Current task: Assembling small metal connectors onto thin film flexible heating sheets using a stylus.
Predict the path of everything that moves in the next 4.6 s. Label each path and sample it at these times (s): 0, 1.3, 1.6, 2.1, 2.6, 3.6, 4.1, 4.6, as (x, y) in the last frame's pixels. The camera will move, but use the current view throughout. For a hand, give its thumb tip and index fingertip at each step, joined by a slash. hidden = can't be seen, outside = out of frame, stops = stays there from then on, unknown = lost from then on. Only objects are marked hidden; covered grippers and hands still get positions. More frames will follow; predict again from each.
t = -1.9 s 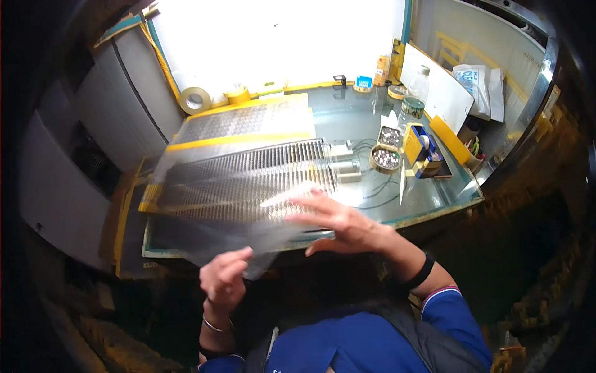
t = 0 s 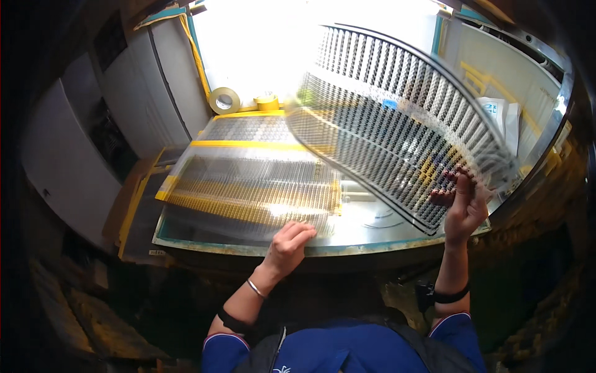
black patterned film sheet: (396, 126) (281, 195) stops
clear plastic film sheet: (251, 196) (280, 198) (280, 196) (280, 197) (280, 197) hidden hidden hidden
white stylus: hidden (415, 218) (400, 238) (388, 261) (388, 264) (376, 253) stops
left hand: (303, 236)/(310, 235) (321, 252)/(328, 243) (339, 268)/(340, 246) (340, 265)/(343, 241) (340, 264)/(344, 242) (342, 253)/(345, 248) stops
right hand: (459, 183)/(458, 169) (415, 211)/(415, 196) (401, 237)/(391, 224) (369, 253)/(363, 244) (366, 258)/(365, 250) (354, 245)/(357, 241) stops

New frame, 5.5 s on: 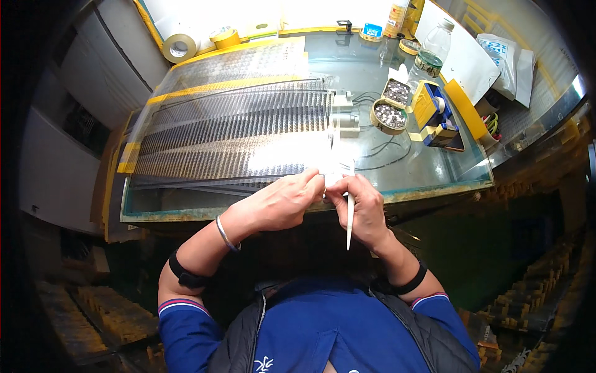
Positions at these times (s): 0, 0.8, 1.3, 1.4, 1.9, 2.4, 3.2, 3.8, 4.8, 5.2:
white stylus: (351, 207) (347, 209) (342, 208) (344, 206) (357, 205) (350, 203) (361, 198) (344, 199) (473, 218) (414, 191)
small metal connector: hidden hidden hidden hidden hidden (327, 195) (329, 191) (323, 188) (310, 166) (383, 109)
left hand: (313, 200)/(315, 194) (311, 214)/(314, 197) (319, 214)/(321, 192) (321, 215)/(323, 192) (324, 214)/(322, 195) (321, 214)/(321, 194) (324, 197)/(321, 191) (310, 195)/(314, 190) (310, 165)/(308, 166) (381, 112)/(377, 106)
right hand: (332, 193)/(334, 191) (333, 203)/(330, 196) (335, 201)/(334, 198) (337, 203)/(336, 199) (337, 195)/(347, 198) (335, 199)/(339, 195) (343, 190)/(352, 189) (333, 193)/(341, 185) (478, 204)/(482, 203) (407, 169)/(411, 165)

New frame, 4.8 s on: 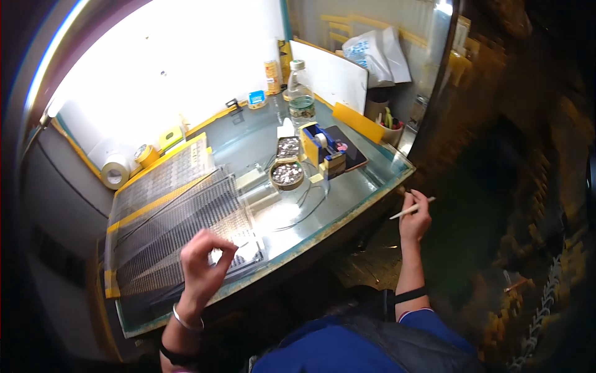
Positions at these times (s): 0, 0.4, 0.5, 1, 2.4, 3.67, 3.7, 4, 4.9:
black patterned film sheet: (183, 238) (183, 238) (183, 238) (183, 238) (183, 238) (183, 248) stops
white stylus: (413, 208) (334, 223) (330, 223) (335, 226) (309, 266) (295, 261) (295, 261) (295, 262) (287, 258)
small metal connector: (237, 247) (282, 169) (284, 170) hidden hidden hidden hidden hidden hidden
left hand: (236, 246)/(234, 248) (281, 173)/(277, 169) (283, 172)/(279, 168) (257, 229)/(245, 213) (267, 279)/(259, 262) (264, 263)/(260, 257) (263, 262)/(260, 257) (263, 257)/(259, 254) (269, 274)/(262, 262)
right hand: (411, 194)/(414, 191) (320, 209)/(321, 204) (317, 209)/(319, 205) (318, 213)/(317, 203) (284, 266)/(280, 262) (273, 248)/(270, 245) (273, 249)/(270, 245) (275, 254)/(270, 248) (273, 259)/(270, 253)

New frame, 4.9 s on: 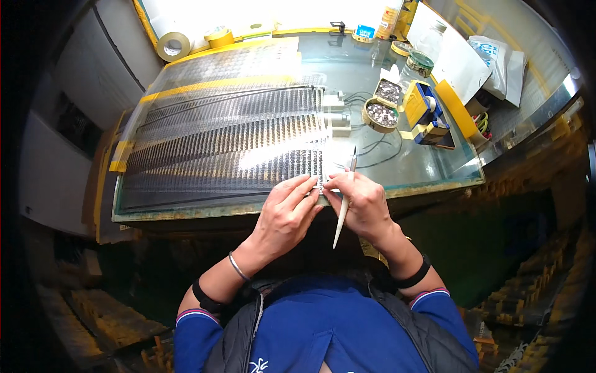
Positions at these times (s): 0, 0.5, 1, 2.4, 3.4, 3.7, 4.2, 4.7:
white stylus: (346, 200) (337, 199) (347, 201) (354, 195) (474, 210) (477, 217) (397, 150) (385, 144)
small metal connector: hidden hidden (326, 191) (324, 188) (278, 203) (269, 204) hidden hidden
left hand: (316, 208)/(317, 191) (320, 209)/(320, 188) (322, 210)/(321, 191) (317, 190)/(316, 184) (271, 200)/(270, 192) (264, 201)/(268, 203) (244, 199)/(249, 211) (242, 233)/(245, 232)
right hand: (330, 194)/(331, 186) (330, 197)/(330, 192) (333, 192)/(339, 193) (332, 188)/(341, 181) (467, 196)/(471, 202) (473, 199)/(482, 197) (395, 153)/(392, 132) (370, 89)/(373, 86)

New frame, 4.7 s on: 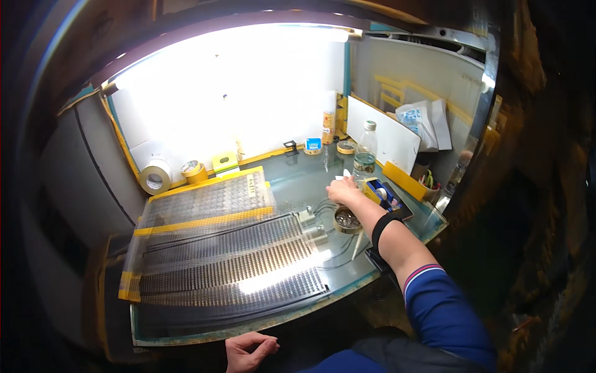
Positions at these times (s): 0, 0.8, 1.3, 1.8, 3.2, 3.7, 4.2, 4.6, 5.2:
white tissue: (344, 177) (298, 262) (305, 270) (323, 288) (315, 298) (344, 199) (370, 122) (370, 124) (480, 100)
clear plastic bottle with green label: (366, 151) (366, 151) (366, 151) (366, 151) (366, 151) (366, 151) (366, 151) (367, 151) (424, 79)
left hand: (273, 340)/(275, 339) (271, 293)/(269, 288) (290, 288)/(288, 282) (304, 297)/(305, 290) (294, 296)/(299, 293) (263, 313)/(269, 315) (261, 335)/(261, 330) (264, 332)/(266, 327) (258, 331)/(258, 325)
right hand: (334, 195)/(335, 192) (335, 245)/(316, 246) (335, 268)/(314, 269) (315, 300)/(297, 274) (316, 292)/(307, 293) (355, 198)/(343, 197) (375, 124)/(372, 118) (372, 129)/(371, 122) (462, 83)/(476, 78)

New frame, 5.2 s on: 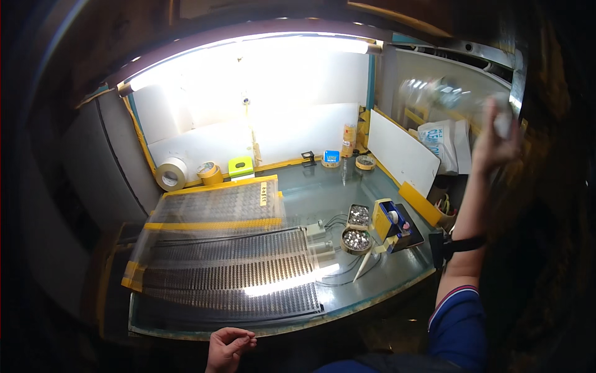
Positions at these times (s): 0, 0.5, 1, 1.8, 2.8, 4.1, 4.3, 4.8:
white tissue: (503, 123) (399, 137) (394, 141) (331, 271) (322, 323) (383, 263) (385, 263) (389, 260)
clear plastic bottle with green label: (445, 97) (387, 167) (385, 168) (380, 169) stops
small metal connector: hidden hidden hidden (300, 322) (315, 327) (341, 247) (357, 234) hidden
left hand: (248, 338)/(249, 332) (252, 341)/(254, 334) (258, 338)/(261, 333) (291, 323)/(294, 317) (307, 328)/(305, 314) (340, 251)/(335, 247) (355, 234)/(351, 232) (355, 242)/(344, 241)
right hand: (485, 103)/(500, 98) (389, 141)/(394, 128) (384, 146)/(389, 134) (349, 268)/(337, 258) (325, 322)/(322, 320) (376, 261)/(375, 254) (378, 260)/(379, 254) (383, 258)/(383, 250)

